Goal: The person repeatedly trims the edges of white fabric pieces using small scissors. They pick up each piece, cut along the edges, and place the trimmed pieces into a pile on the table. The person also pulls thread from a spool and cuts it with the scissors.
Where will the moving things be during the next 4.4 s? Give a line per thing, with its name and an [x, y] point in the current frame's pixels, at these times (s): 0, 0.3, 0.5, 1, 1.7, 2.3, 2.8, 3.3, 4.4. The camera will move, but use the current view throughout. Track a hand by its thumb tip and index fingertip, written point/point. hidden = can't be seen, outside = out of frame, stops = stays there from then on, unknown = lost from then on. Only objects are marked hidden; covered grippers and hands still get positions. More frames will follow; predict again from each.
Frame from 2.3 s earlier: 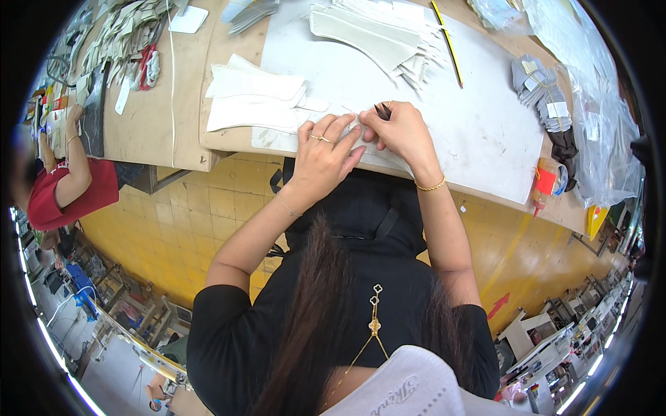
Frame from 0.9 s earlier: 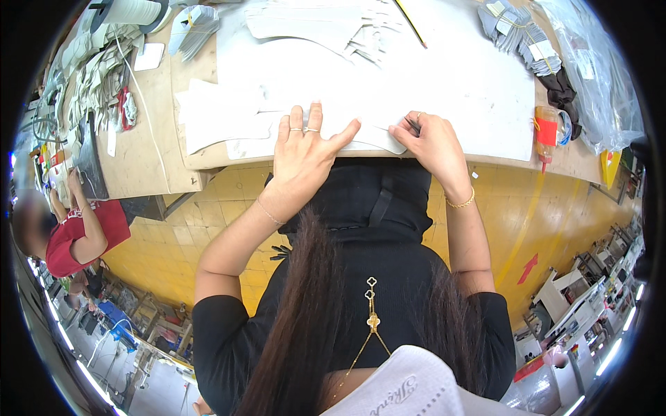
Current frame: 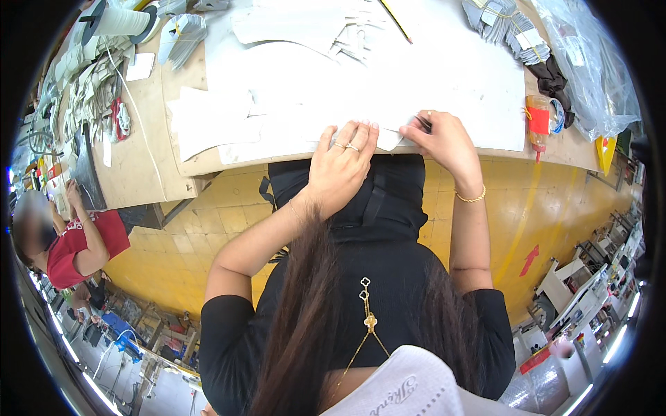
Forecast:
small dark scissors: [424, 123] [439, 127] [434, 125] [425, 89] hidden hidden [411, 95] [390, 128] [388, 148]
white curved fabric piece: [359, 130] [356, 130] [357, 129] [362, 116] [367, 135] [368, 138] [383, 135] [374, 131] [353, 117]
thin white tape thread: [393, 131] [407, 132] [406, 132] [410, 97] [414, 113] [413, 111] [379, 91] [371, 99] [370, 124]
left hand: [364, 158]/[372, 125] [364, 159]/[380, 128] [366, 157]/[384, 128] [383, 126]/[409, 104] [386, 122]/[405, 102] [392, 88]/[398, 79] [366, 122]/[368, 100] [359, 113]/[363, 99] [338, 109]/[349, 81]
right hand: [401, 128]/[415, 133] [415, 132]/[428, 138] [415, 131]/[428, 138] [419, 91]/[430, 88] [429, 142]/[421, 119] [422, 138]/[416, 114] [392, 94]/[394, 90] [389, 125]/[379, 106] [390, 146]/[377, 127]

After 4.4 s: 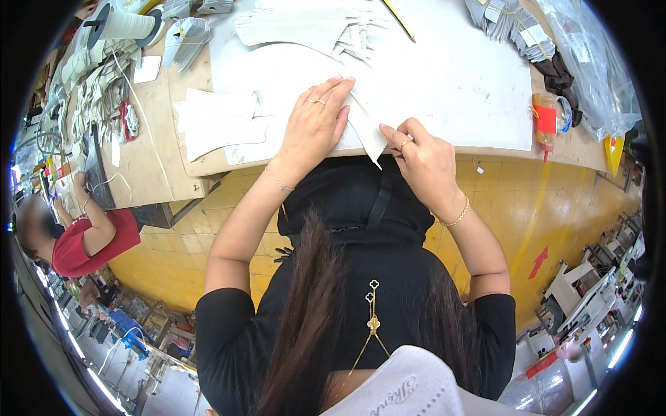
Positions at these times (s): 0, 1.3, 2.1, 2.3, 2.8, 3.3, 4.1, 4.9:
small dark scissors: [393, 149] [426, 158] [406, 142] [407, 137] [459, 111] [513, 150] [513, 131] [397, 105]
white curved fabric piece: [359, 118] [356, 121] [347, 132] [352, 134] [291, 34] [294, 27] stops
white curved fabric piece: [218, 107] [218, 107] [218, 107] [218, 107] [218, 107] [226, 103] [360, 128] [353, 126]
thin white tape thread: [376, 124] [409, 142] [389, 132] [391, 127] [438, 147] [485, 133] [455, 130] [365, 106]
left hand: [344, 109]/[353, 81] [356, 127]/[370, 108] [357, 131]/[359, 125] [360, 134]/[362, 129] [255, 35]/[245, 13] [203, 107]/[187, 105] [334, 109]/[316, 83] [332, 123]/[329, 105]
right hand: [396, 146]/[382, 128] [423, 158]/[425, 140] [398, 146]/[402, 122] [403, 137]/[405, 116] [436, 115]/[447, 88] [500, 110]/[513, 112] [476, 122]/[475, 116] [367, 108]/[369, 114]

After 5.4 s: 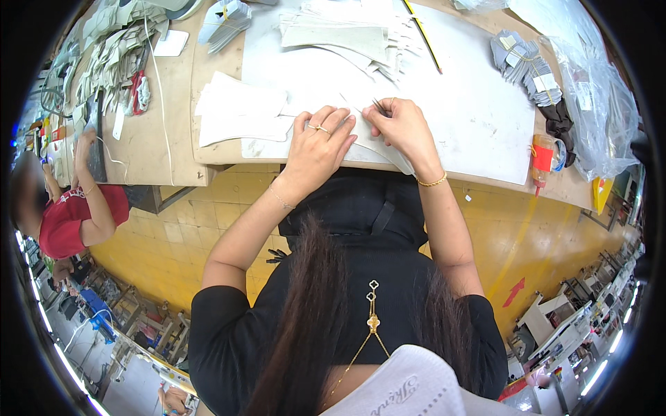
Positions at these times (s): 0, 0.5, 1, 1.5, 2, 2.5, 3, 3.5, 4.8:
small dark scissors: [381, 108] [389, 115] [419, 155] [417, 149] [416, 145] [382, 112] [423, 127] [424, 119] [416, 167]
white curved fabric piece: [366, 140] [366, 139] [371, 142] [372, 140] [372, 137] [342, 125] [345, 126] [357, 134] [366, 152]
thin white tape thread: [357, 109] [364, 114] [391, 147] [394, 147] [395, 145] [363, 119] [395, 131] [404, 123] [400, 149]
left hand: [350, 139]/[351, 120] [348, 138]/[352, 117] [348, 142]/[364, 117] [353, 150]/[380, 136] [355, 158]/[387, 136] [346, 146]/[357, 120] [348, 148]/[364, 123] [368, 148]/[393, 126] [367, 150]/[395, 126]
right hand: [363, 110]/[371, 124] [371, 118]/[379, 130] [403, 151]/[411, 163] [403, 147]/[417, 158] [404, 149]/[412, 154] [372, 118]/[383, 126] [405, 131]/[421, 136] [414, 121]/[427, 121] [401, 158]/[399, 160]

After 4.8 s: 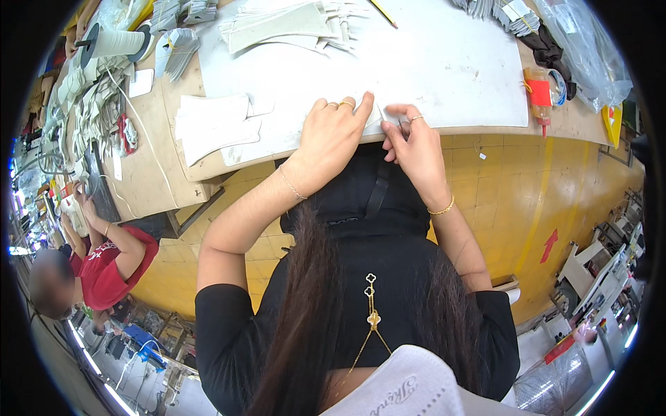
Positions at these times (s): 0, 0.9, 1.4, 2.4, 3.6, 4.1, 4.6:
small dark scissors: [402, 128] [392, 110] [386, 100] [375, 117] [397, 139] [428, 113] [394, 123]
white curved fabric piece: [341, 125] [357, 123] [370, 119] [361, 113] [344, 112] [333, 116] [334, 128]
thin white tape thread: [380, 113] [350, 80] [358, 85] [351, 95] [370, 115] [389, 119] [374, 122]
left hand: [346, 122]/[367, 91] [339, 97]/[338, 79] [343, 114]/[344, 96] [327, 97]/[327, 68] [331, 122]/[352, 102] [339, 116]/[339, 105] [335, 123]/[336, 122]
right hand: [382, 121]/[383, 125] [381, 101]/[358, 82] [375, 98]/[367, 81] [383, 112]/[357, 94] [399, 133]/[379, 118] [413, 125]/[426, 102] [394, 130]/[394, 116]

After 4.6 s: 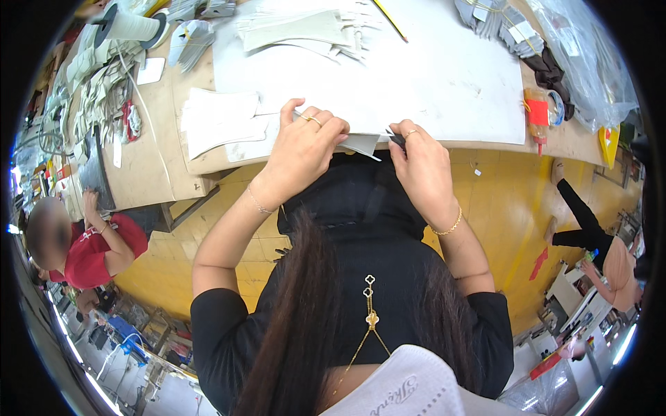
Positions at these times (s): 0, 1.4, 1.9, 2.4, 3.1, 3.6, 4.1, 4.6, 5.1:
small dark scissors: [396, 138] [520, 67] [494, 79] [461, 96] [355, 91] [409, 111] [405, 106] [399, 98] [431, 102]
white curved fabric piece: [225, 132] [224, 130] [240, 152] [356, 124] [343, 125] [347, 125] [355, 124] [355, 124] [363, 122]
thin white tape thread: [377, 135] [474, 61] [409, 55] [430, 114] [334, 108] [373, 117] [377, 114] [378, 111] [401, 109]
left hand: [340, 134]/[340, 133] [204, 137]/[183, 135] [239, 148]/[230, 140] [331, 135]/[327, 117] [329, 136]/[331, 120] [330, 135]/[334, 107] [329, 137]/[355, 114] [347, 138]/[374, 110] [370, 144]/[382, 112]
right hand: [396, 145]/[397, 131] [486, 52]/[489, 42] [418, 53]/[425, 50] [422, 97]/[422, 101] [342, 104]/[350, 113] [388, 117]/[398, 126] [387, 111]/[400, 111] [385, 110]/[398, 109] [410, 108]/[419, 106]

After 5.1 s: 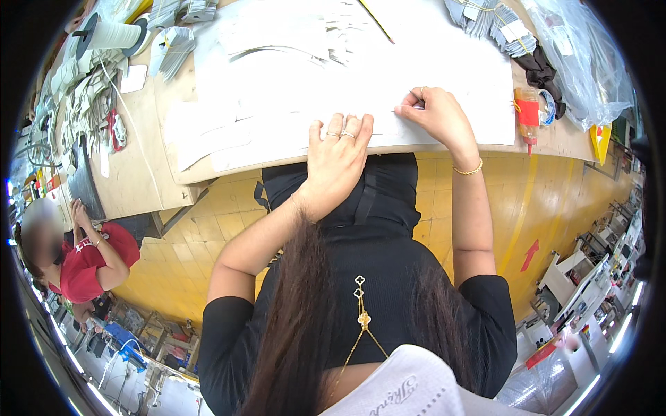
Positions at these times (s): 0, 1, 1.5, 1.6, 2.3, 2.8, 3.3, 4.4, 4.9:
small dark scissors: [418, 103] hidden hidden [391, 118] [367, 74] [375, 88] [368, 127] [368, 130] [373, 116]
white curved fabric piece: [349, 125] [351, 135] [347, 135] [345, 147] [363, 140] stops
thin white tape thread: [387, 111] [388, 132] [374, 112] [371, 108] [350, 80] [347, 89] [350, 103] [354, 113] [361, 104]
left hand: [356, 147]/[368, 115] [358, 141]/[380, 111] [354, 134]/[369, 112] [355, 124]/[371, 107] [341, 121]/[342, 106] [342, 122]/[343, 107] [344, 123]/[346, 105] [344, 121]/[347, 100] [346, 121]/[351, 99]
right hand: [397, 110]/[406, 107] [403, 142]/[397, 128] [401, 131]/[387, 111] [396, 114]/[381, 99] [357, 77]/[362, 72] [355, 86]/[358, 81] [364, 117]/[351, 106] [361, 123]/[364, 115] [371, 118]/[370, 106]

